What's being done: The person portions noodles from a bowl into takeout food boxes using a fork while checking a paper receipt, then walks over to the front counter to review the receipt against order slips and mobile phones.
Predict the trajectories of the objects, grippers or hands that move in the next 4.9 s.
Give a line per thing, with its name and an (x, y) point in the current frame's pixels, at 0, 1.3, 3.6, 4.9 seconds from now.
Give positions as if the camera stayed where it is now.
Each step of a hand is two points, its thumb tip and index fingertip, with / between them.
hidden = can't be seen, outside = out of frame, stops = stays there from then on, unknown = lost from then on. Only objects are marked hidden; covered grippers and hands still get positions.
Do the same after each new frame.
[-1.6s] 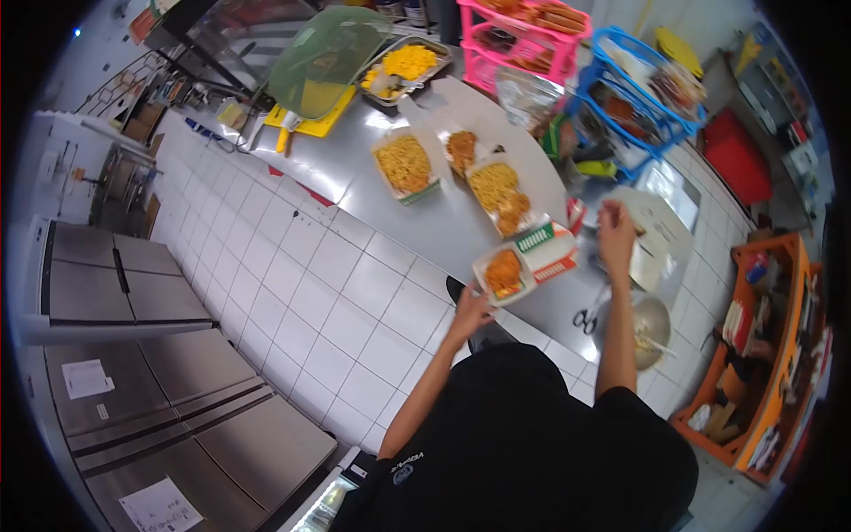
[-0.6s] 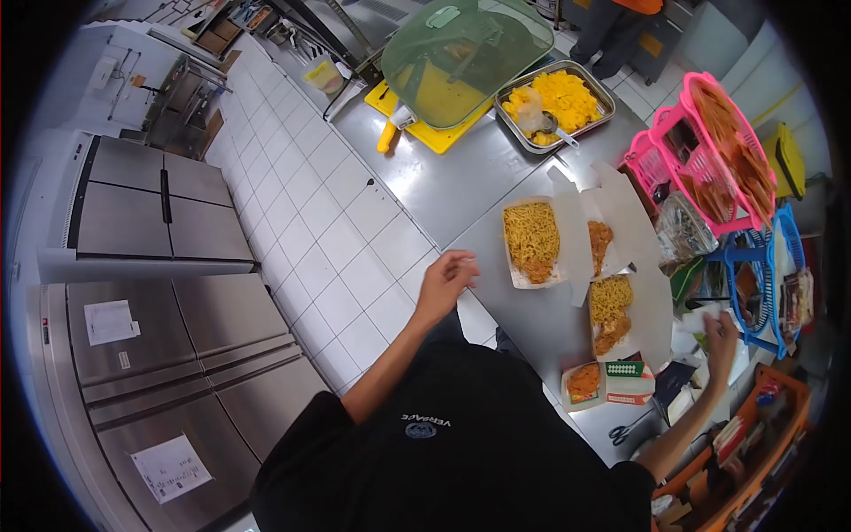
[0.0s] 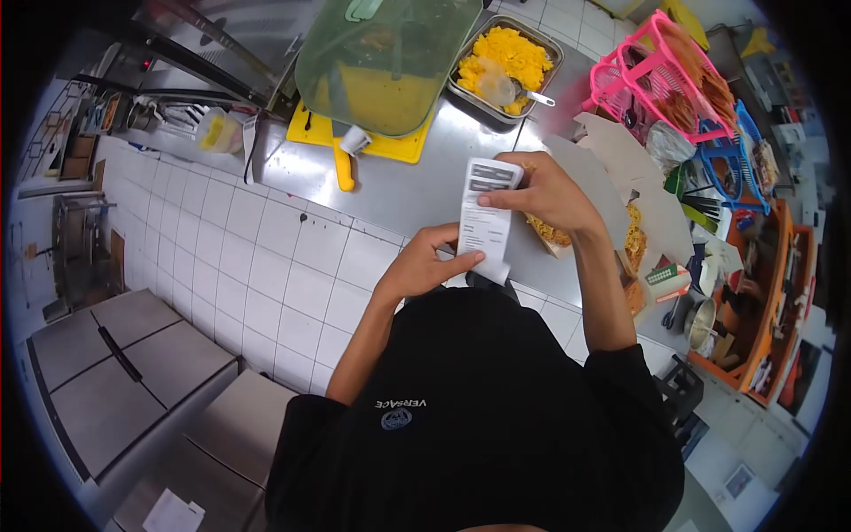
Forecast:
long white paper receipt: (487, 217) (483, 200) (793, 342) (811, 276)
black plastic stool: (679, 388) (679, 388) (725, 389) (765, 347)
left hand: (479, 260)/(484, 244) (441, 271)/(454, 236) (799, 327)/(795, 343) (810, 283)/(810, 282)
right hand: (486, 203)/(488, 190) (514, 145)/(524, 126) (720, 372)/(718, 373) (807, 290)/(806, 291)

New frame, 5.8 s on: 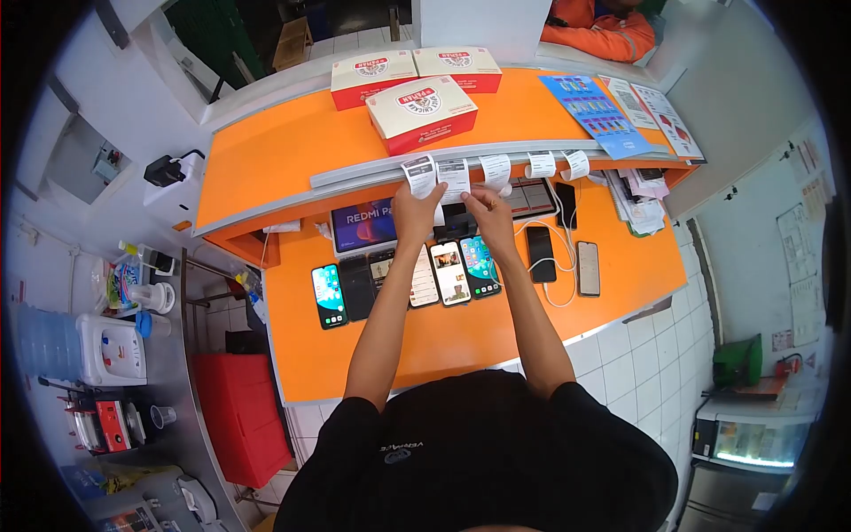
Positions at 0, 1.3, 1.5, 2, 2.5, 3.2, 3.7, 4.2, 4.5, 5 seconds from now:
long white paper receipt: (422, 180) (582, 183) (533, 260) (523, 350) (519, 362) (527, 435) (604, 510) (679, 495) (722, 482) (698, 529)
small white order slip: (453, 178) (618, 145) (619, 92) (592, 86) (591, 90) (573, 80) hidden hidden hidden hidden
left hand: (443, 187)/(431, 182) (596, 185)/(583, 181) (546, 253)/(535, 253) (528, 335)/(519, 334) (523, 346)/(511, 345) (523, 425)/(506, 419) (597, 518)/(586, 507) (679, 502)/(669, 508) (719, 491)/(713, 497) (696, 528)/(692, 530)
right hand: (464, 196)/(463, 195) (624, 138)/(633, 105) (626, 92)/(626, 73) (598, 84)/(599, 66) (597, 87)/(602, 78) (590, 75)/(596, 74) (593, 475)/(580, 477) (675, 486)/(674, 487) (716, 476)/(714, 476) (691, 531)/(688, 531)

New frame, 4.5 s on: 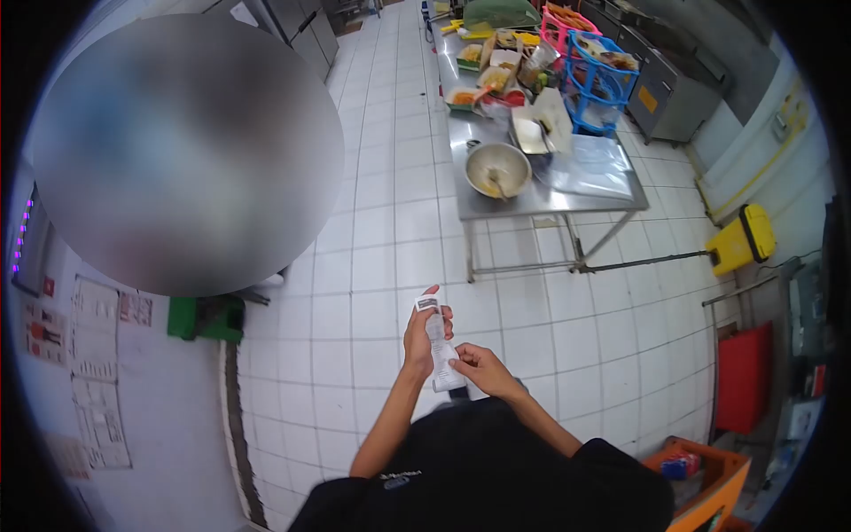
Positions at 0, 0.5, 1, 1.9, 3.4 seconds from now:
long white paper receipt: (437, 340) (397, 150) (491, 122) (469, 77) hidden
metal noodle bowl with fork: (497, 170) (497, 170) (497, 170) (497, 170) (418, 26)
left hand: (436, 307)/(443, 288) (400, 155)/(406, 154) (481, 124)/(488, 121) (411, 79)/(416, 79) (364, 40)/(365, 43)
right hand: (453, 363)/(451, 359) (424, 164)/(427, 165) (504, 119)/(506, 122) (429, 78)/(429, 86) (393, 24)/(396, 23)

